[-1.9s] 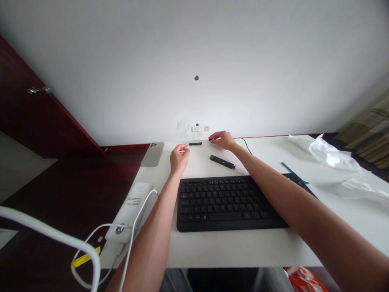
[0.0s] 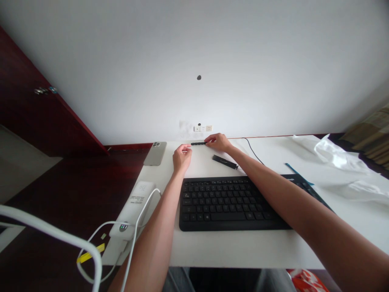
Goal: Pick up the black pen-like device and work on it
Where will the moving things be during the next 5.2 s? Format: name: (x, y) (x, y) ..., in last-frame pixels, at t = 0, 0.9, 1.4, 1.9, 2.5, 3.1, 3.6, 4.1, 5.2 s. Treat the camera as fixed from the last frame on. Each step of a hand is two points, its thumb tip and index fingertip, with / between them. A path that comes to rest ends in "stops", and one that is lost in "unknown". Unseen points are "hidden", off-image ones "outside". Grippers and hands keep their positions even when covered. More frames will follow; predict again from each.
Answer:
black pen-like keycap puller: (225, 161) (225, 161) (223, 161) (237, 145) (224, 153) (221, 159) (234, 164) (226, 170) (226, 156)
left hand: (189, 151)/(191, 147) (190, 151)/(193, 149) (194, 151)/(196, 151) (199, 151)/(201, 153) (217, 154)/(217, 178) (218, 161)/(215, 180) (221, 172)/(220, 175) (223, 176)/(219, 179) (212, 180)/(214, 178)
right hand: (208, 144)/(205, 143) (210, 140)/(211, 142) (231, 168)/(229, 164) (232, 155)/(231, 150) (225, 168)/(221, 163) (223, 174)/(216, 169) (227, 179)/(222, 182) (227, 181)/(218, 184) (225, 163)/(222, 168)

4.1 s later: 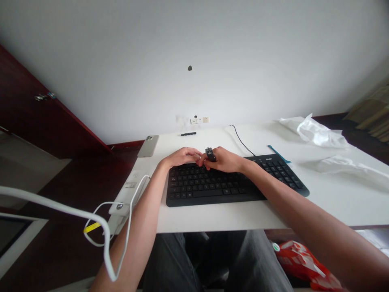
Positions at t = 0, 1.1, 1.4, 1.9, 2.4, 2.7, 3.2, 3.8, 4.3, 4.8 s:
black pen-like keycap puller: (210, 155) (211, 143) (215, 142) (210, 150) (207, 155) (204, 156) (202, 153) (205, 150) (208, 147) (216, 141)
left hand: (203, 160)/(202, 163) (192, 163)/(196, 162) (196, 168)/(199, 164) (197, 170)/(199, 166) (196, 170)/(199, 166) (194, 168)/(199, 166) (194, 169)/(199, 167) (199, 172)/(200, 166) (199, 169)/(200, 167) (197, 166)/(200, 166)
right hand: (207, 163)/(200, 167) (206, 148)/(205, 154) (204, 146)/(208, 159) (201, 150)/(207, 158) (201, 158)/(207, 162) (203, 160)/(207, 162) (203, 159)/(209, 162) (203, 153)/(205, 154) (198, 152)/(207, 160) (203, 140)/(207, 158)

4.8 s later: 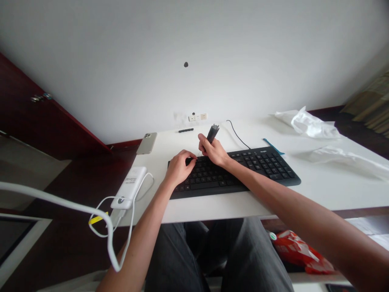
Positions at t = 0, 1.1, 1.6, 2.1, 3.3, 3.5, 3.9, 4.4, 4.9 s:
black pen-like keycap puller: (211, 135) (199, 145) (203, 144) (207, 144) (208, 142) (208, 142) (208, 140) (207, 136) (174, 127)
left hand: (194, 160)/(197, 160) (189, 160)/(195, 158) (193, 162)/(195, 158) (194, 162)/(197, 161) (195, 158)/(198, 159) (194, 158)/(198, 158) (192, 155)/(196, 154) (204, 136)/(203, 138) (180, 134)/(178, 142)
right hand: (199, 135)/(203, 152) (190, 150)/(196, 158) (194, 152)/(200, 159) (195, 151)/(200, 160) (197, 149)/(200, 158) (197, 148)/(200, 157) unknown

